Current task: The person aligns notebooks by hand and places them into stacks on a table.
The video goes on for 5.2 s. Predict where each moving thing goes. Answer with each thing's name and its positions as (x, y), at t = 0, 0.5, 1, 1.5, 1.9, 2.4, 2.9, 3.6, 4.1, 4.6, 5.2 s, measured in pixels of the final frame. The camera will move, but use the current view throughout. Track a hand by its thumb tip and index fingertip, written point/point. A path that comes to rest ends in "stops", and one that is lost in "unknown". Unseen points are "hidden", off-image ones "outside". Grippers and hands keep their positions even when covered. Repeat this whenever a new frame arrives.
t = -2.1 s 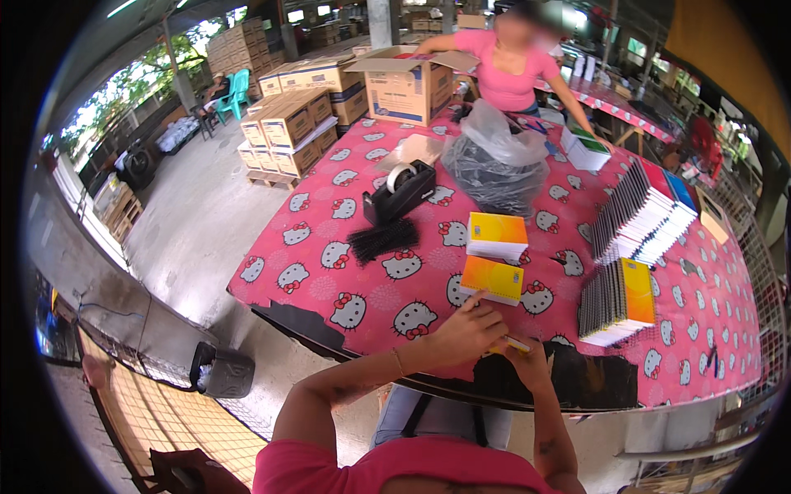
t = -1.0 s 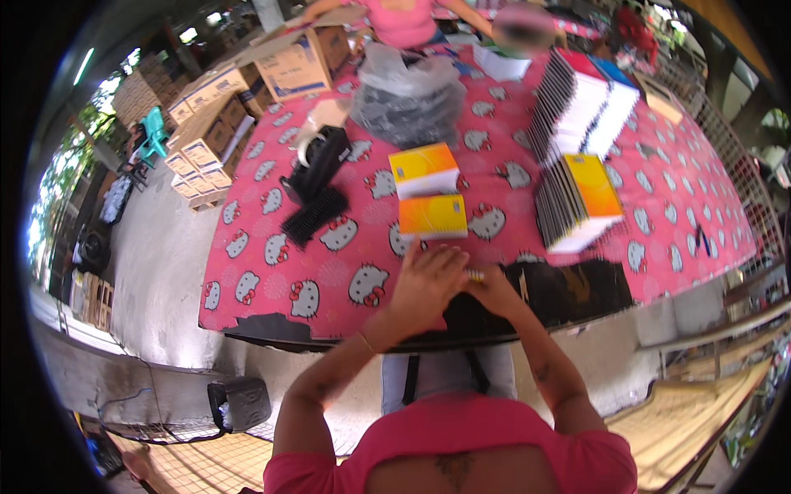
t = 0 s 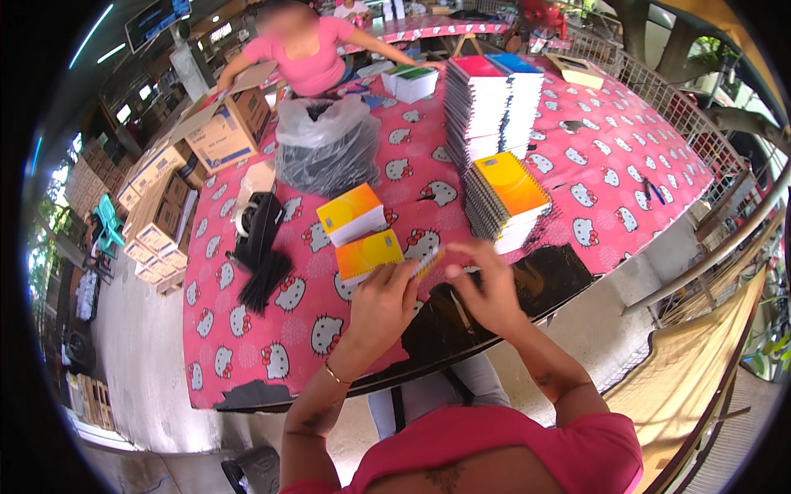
yellow-orange notebook: (418, 267) (513, 181) stops
yellow-orange notebook: (368, 254) (368, 254) (370, 252) (411, 298) (404, 297) (405, 295) (404, 296) (402, 306) (404, 309) (406, 305) (406, 295)
black spiral binding coil: hidden hidden hidden hidden hidden (350, 297) (353, 293) (365, 290) hidden hidden hidden
left hand: (415, 280)/(416, 265) (490, 197)/(502, 190) (373, 274)/(374, 260) (335, 270)/(323, 259) (297, 286)/(293, 275) (357, 303)/(355, 294) (358, 298)/(354, 292) (381, 312)/(370, 283) (406, 318)/(370, 280) (420, 321)/(381, 280) (402, 303)/(391, 276)
right hand: (452, 269)/(462, 249) (529, 215)/(539, 184) (563, 249)/(575, 221) (430, 302)/(428, 285) (418, 301)/(411, 287) (416, 299)/(408, 287) (416, 299)/(408, 290) (414, 303)/(405, 291) (411, 303)/(402, 289) (411, 303)/(399, 282) (412, 304)/(404, 289)

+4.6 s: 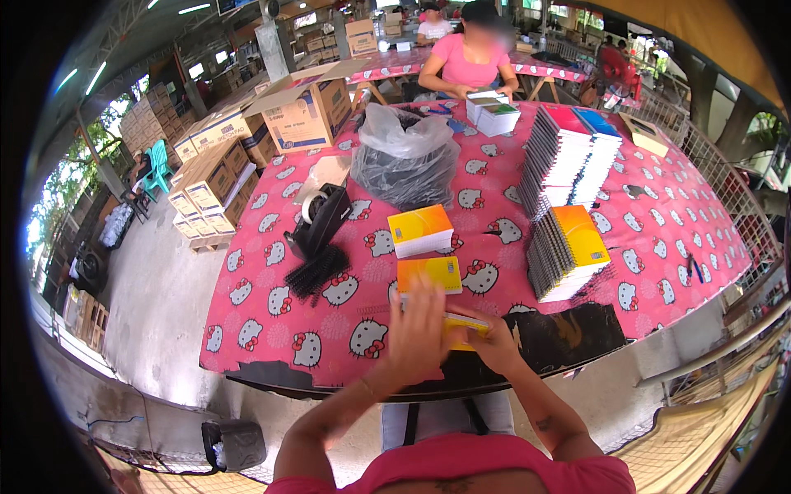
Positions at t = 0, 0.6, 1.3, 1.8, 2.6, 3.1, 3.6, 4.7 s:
yellow-orange notebook: (457, 329) (456, 319) (462, 321) (465, 323) (477, 320) (582, 228) stops
yellow-orange notebook: (431, 273) (431, 273) (431, 273) (431, 273) (431, 273) (431, 273) (430, 274) (454, 325)
left hand: (464, 346)/(440, 299) (451, 325)/(448, 298) (470, 335)/(468, 308) (471, 325)/(470, 312) (474, 318)/(475, 304) (487, 261)/(490, 249) (425, 297)/(429, 282) (412, 328)/(416, 322)
right hand: (461, 327)/(454, 305) (458, 329)/(453, 313) (459, 328)/(455, 313) (480, 328)/(478, 315) (493, 310)/(502, 300) (593, 223)/(598, 200) (521, 286)/(526, 255) (461, 330)/(464, 316)

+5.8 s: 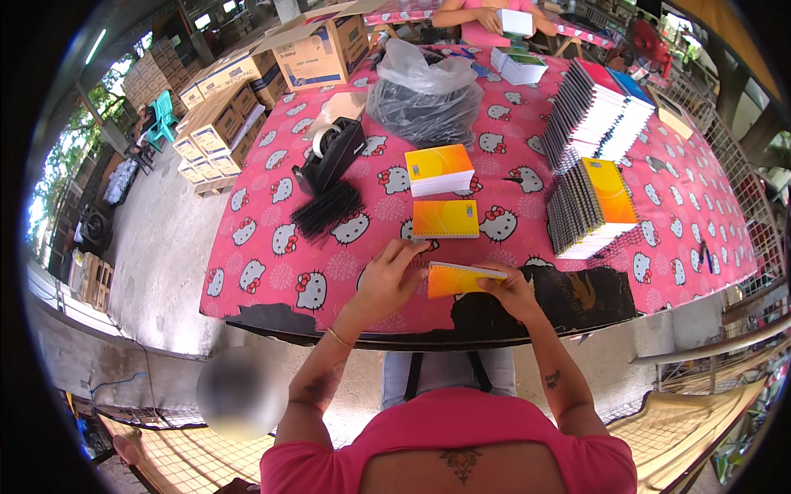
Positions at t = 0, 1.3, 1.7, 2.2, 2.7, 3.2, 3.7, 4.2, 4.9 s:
yellow-orange notebook: (465, 279) (467, 277) (475, 270) (463, 265) (473, 267) (475, 269) (475, 272) (612, 159) (610, 189)
black spiral binding coil: (424, 248) hidden (462, 246) (445, 247) hidden hidden hidden hidden hidden
left hand: (422, 268)/(427, 249) (461, 271)/(441, 222) (472, 294)/(460, 239) (486, 299)/(473, 236) (477, 271)/(475, 247) (484, 267)/(483, 256) (479, 272)/(476, 260) (578, 182)/(595, 171) (450, 232)/(457, 220)
right hand: (479, 281)/(472, 270) (477, 273)/(470, 258) (478, 276)/(470, 265) (470, 276)/(462, 265) (467, 277)/(461, 266) (468, 276)/(465, 269) (492, 270)/(492, 265) (624, 223)/(655, 201) (625, 275)/(639, 254)

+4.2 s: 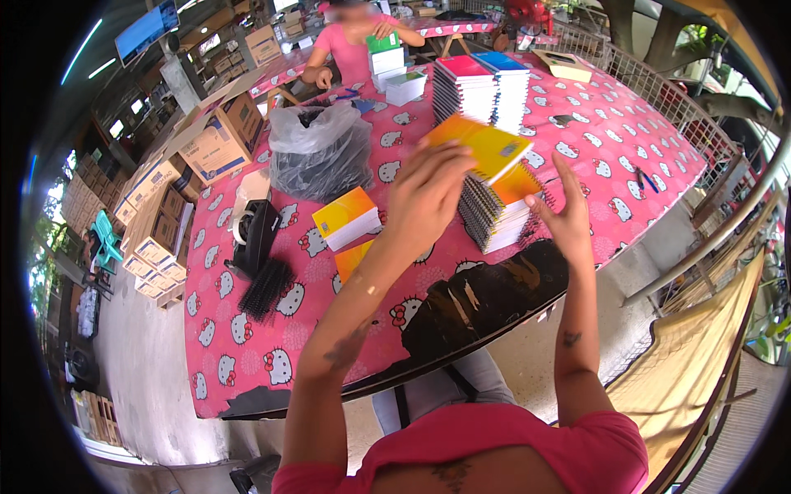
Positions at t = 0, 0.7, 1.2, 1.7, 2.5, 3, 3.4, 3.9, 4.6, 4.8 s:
yellow-orange notebook: (480, 146) (498, 172) stops
yellow-orange notebook: (353, 259) (367, 257) (394, 297) (398, 293) (398, 301) (402, 292) (403, 304) (399, 297) (406, 298) (394, 299)
black spiral binding coil: hidden hidden hidden (351, 294) (363, 294) (367, 275) hidden hidden hidden hidden
left hand: (454, 182)/(465, 166) (373, 273)/(374, 259) (368, 284)/(360, 268) (346, 302)/(344, 291) (372, 302)/(365, 282) (397, 309)/(367, 274) (409, 317)/(374, 276) (410, 317)/(387, 281) (439, 324)/(413, 282) (435, 321)/(418, 288)
right hand: (526, 196)/(550, 160) (545, 245)/(550, 219) (420, 295)/(416, 274) (415, 295)/(405, 284) (417, 300)/(406, 289) (412, 294)/(402, 281) (412, 302)/(399, 287) (411, 300)/(402, 288) (415, 304)/(405, 292) (414, 304)/(407, 295)

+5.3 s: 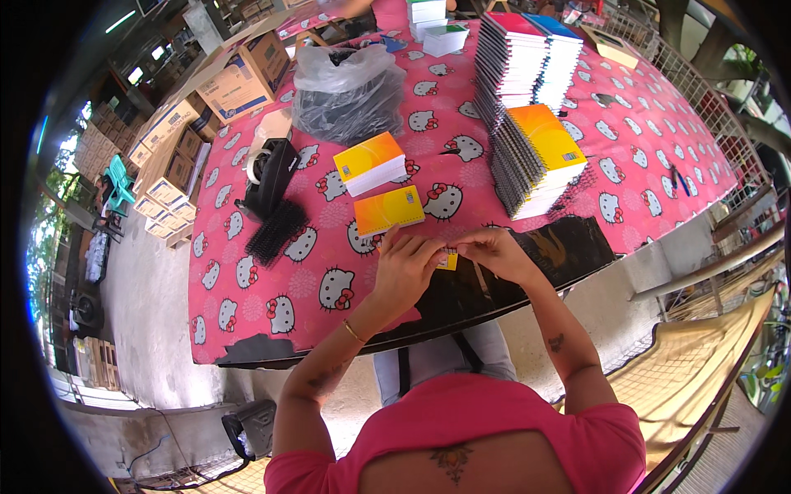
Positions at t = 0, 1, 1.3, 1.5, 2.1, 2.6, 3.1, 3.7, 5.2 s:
yellow-orange notebook: (439, 258) (549, 134) stops
yellow-orange notebook: (388, 210) (388, 210) (388, 210) (386, 212) (390, 211) (425, 251) (420, 254) (426, 251) (419, 259)
black spiral binding coil: hidden hidden hidden hidden hidden hidden (285, 224) (373, 249) hidden
left hand: (441, 256)/(440, 246) (534, 110)/(529, 95) (416, 187)/(415, 176) (383, 237)/(388, 224) (390, 227)/(391, 222) (409, 247)/(412, 234) (303, 231)/(299, 219) (375, 256)/(375, 247) (397, 251)/(380, 222)
right hand: (459, 252)/(451, 242) (568, 130)/(569, 107) (529, 178)/(540, 134) (499, 194)/(509, 138) (436, 243)/(436, 212) (438, 254)/(435, 225) (435, 258)/(430, 243) (438, 255)/(429, 243) (431, 260)/(423, 245)

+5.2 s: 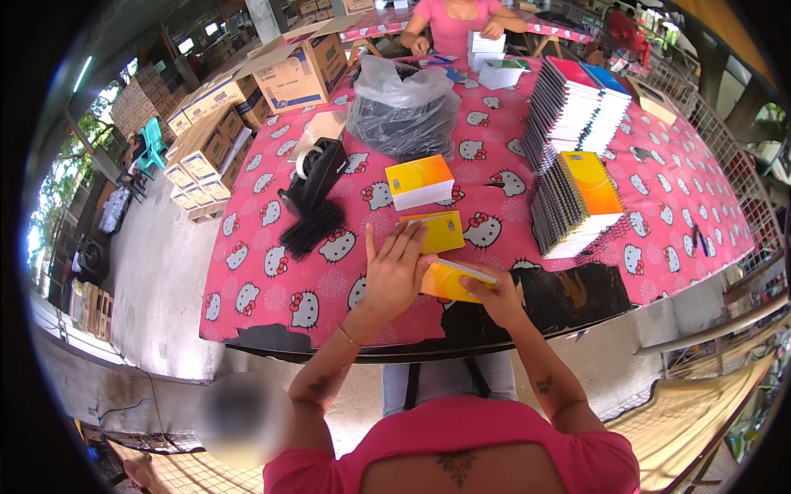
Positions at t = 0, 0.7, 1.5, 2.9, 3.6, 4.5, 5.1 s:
yellow-orange notebook: (456, 280) (465, 280) (462, 279) (474, 280) (487, 289) (589, 180) (589, 180)
left hand: (434, 270)/(423, 240) (457, 308)/(437, 260) (460, 295)/(455, 256) (474, 282)/(475, 266) (482, 279)/(485, 269) (425, 259)/(430, 247) (431, 254)/(441, 235)
right hand: (465, 283)/(458, 269) (467, 283)/(460, 269) (462, 288)/(456, 275) (470, 288)/(467, 274) (498, 273)/(506, 258) (607, 267)/(616, 247) (473, 258)/(480, 226)

